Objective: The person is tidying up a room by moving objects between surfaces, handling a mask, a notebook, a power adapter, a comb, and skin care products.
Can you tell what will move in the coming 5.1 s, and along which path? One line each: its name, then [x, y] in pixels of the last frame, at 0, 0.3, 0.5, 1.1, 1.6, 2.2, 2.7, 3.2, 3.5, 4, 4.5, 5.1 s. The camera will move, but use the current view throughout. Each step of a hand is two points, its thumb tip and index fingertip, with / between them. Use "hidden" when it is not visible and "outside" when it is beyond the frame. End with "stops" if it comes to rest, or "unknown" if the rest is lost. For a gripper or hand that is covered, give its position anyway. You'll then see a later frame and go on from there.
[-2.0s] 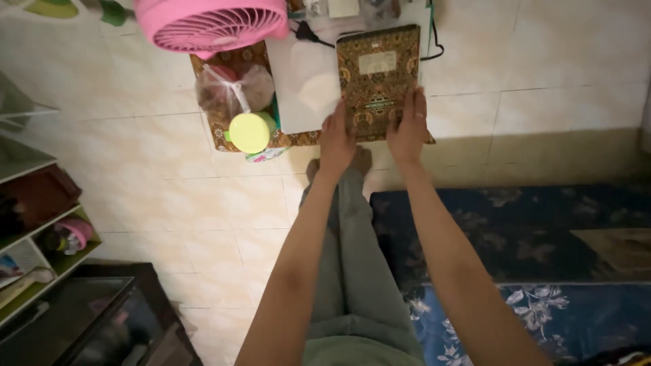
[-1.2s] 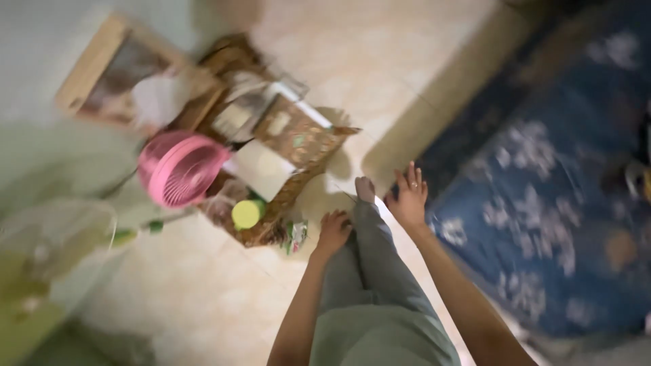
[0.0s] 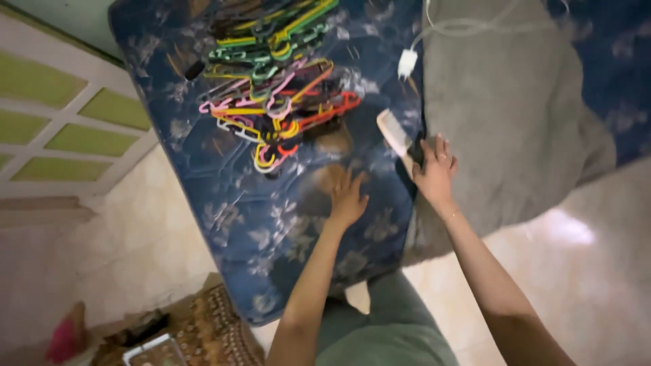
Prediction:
white power adapter with cable: [407, 63] [407, 63] [407, 63] [395, 73] [371, 159] [395, 166] [305, 73] [463, 149] [457, 142] [451, 187] [429, 195] [434, 216]
left hand: [368, 199]/[362, 173] [379, 145]/[373, 115] [373, 152]/[368, 123] [371, 123]/[360, 111] [373, 163]/[380, 155] [390, 186]/[395, 162] [305, 106]/[296, 75] [460, 163]/[466, 129] [460, 171]/[466, 138] [451, 199]/[450, 169] [419, 209]/[436, 183] [432, 227]/[437, 196]
right hand: [415, 167]/[423, 141] [403, 103]/[410, 74] [394, 88]/[405, 60] [385, 88]/[396, 56] [387, 177]/[397, 121] [424, 218]/[406, 212] [464, 248]/[464, 250] [477, 197]/[498, 145] [458, 183]/[442, 177] [459, 230]/[458, 226] [484, 199]/[473, 195] [466, 251]/[462, 236]

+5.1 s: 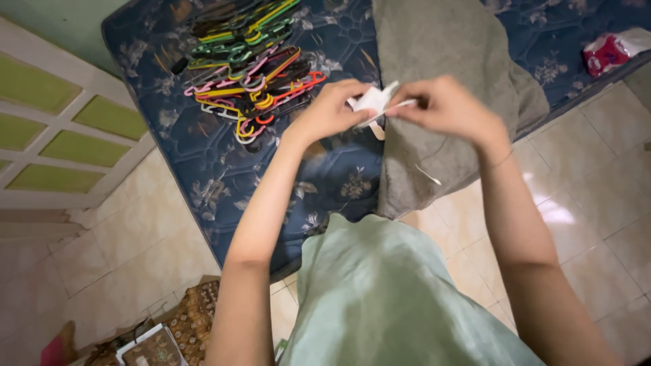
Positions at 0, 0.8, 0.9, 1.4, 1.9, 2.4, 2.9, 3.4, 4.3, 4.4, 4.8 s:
white power adapter with cable: [371, 102] [354, 51] [366, 81] [370, 139] [341, 52] [367, 117] [354, 80] [320, 163] outside outside outside
left hand: [372, 115]/[374, 91] [353, 64]/[343, 39] [363, 94]/[364, 69] [363, 145]/[380, 128] [344, 65]/[332, 46] [354, 122]/[369, 107] [355, 91]/[343, 71] [327, 170]/[318, 162] outside outside outside
right hand: [392, 113]/[391, 107] [380, 113]/[372, 109] [391, 106]/[388, 103] [400, 105]/[397, 98] [383, 120]/[373, 116] [396, 98]/[393, 98] [374, 115]/[371, 107] [333, 173]/[323, 156] outside outside outside

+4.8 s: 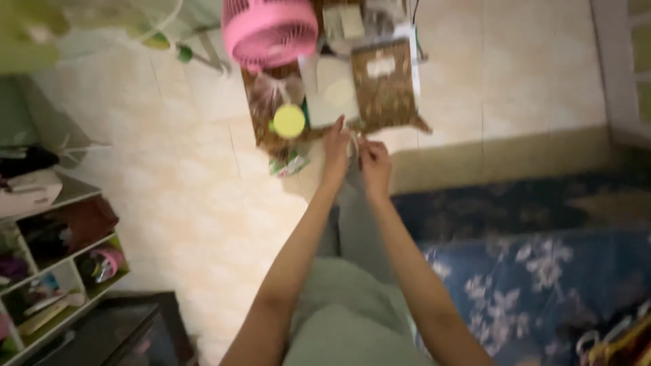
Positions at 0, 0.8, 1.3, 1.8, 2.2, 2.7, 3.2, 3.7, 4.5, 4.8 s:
white power adapter with cable: [354, 147] [334, 70] [341, 65] [341, 65] [341, 65] hidden hidden hidden hidden hidden
left hand: [345, 135]/[341, 118] [324, 73]/[323, 62] [326, 66]/[322, 58] [352, 116]/[351, 96] [370, 180]/[380, 171] [444, 278]/[450, 276] outside outside outside outside
right hand: [362, 144]/[360, 138] [345, 71]/[345, 69] [352, 79]/[354, 71] [371, 116]/[375, 103] [426, 203]/[443, 191] [420, 329]/[442, 340] outside outside outside outside

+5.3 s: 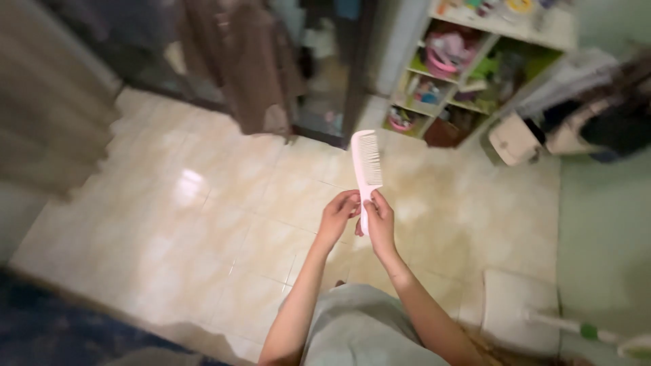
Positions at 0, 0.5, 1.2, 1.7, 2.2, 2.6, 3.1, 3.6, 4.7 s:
pale pink comb: [367, 178] [428, 120] [529, 58] [561, 38] [562, 33] [583, 8] stops
left hand: [351, 197]/[356, 191] [417, 140]/[418, 140] [506, 78]/[514, 70] [565, 36]/[565, 22] [560, 34]/[555, 20] [559, 22]/[562, 6] [478, 65]/[471, 50] [438, 34]/[431, 13] outside
right hand: [367, 202]/[361, 191] [420, 163]/[417, 161] [523, 93]/[524, 89] [557, 61]/[557, 59] [558, 59]/[559, 49] [568, 27]/[576, 6] outside outside outside

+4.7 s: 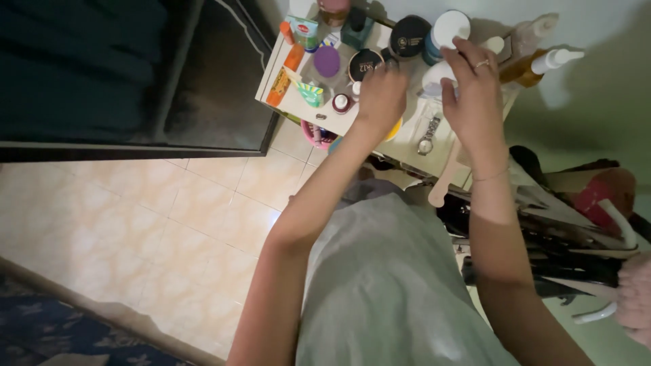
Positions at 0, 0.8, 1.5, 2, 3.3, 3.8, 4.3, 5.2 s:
left hand: [397, 88]/[400, 84] [402, 84]/[401, 79] [404, 67]/[407, 59] [413, 65]/[406, 65] [230, 243]/[219, 231] [189, 345]/[186, 338] outside outside
right hand: [445, 84]/[444, 57] [451, 81]/[460, 45] [450, 83]/[458, 48] [452, 73]/[462, 40] [239, 198]/[218, 199] [167, 295]/[137, 293] [118, 363]/outside outside

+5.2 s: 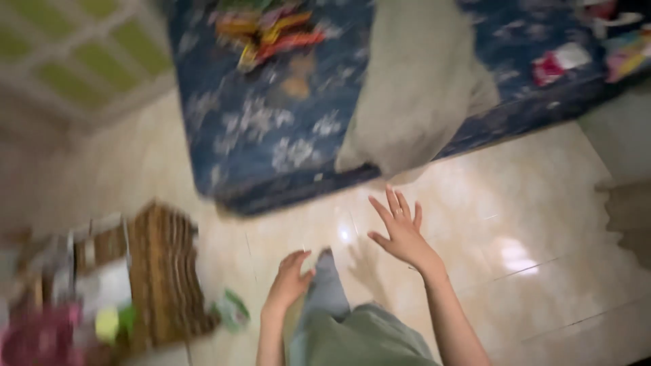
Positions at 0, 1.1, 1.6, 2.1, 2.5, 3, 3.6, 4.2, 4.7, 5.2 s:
pink and white tissue pack: [559, 64] [559, 64] [559, 64] [535, 81] outside outside outside outside outside outside
left hand: [313, 274]/[309, 254] [517, 114]/[527, 101] [532, 61]/[531, 57] [522, 78]/[519, 76] outside outside outside outside outside outside
right hand: [370, 236]/[372, 199] [560, 131]/[593, 106] [577, 104]/[604, 85] [593, 65]/[614, 50] outside outside outside outside outside outside

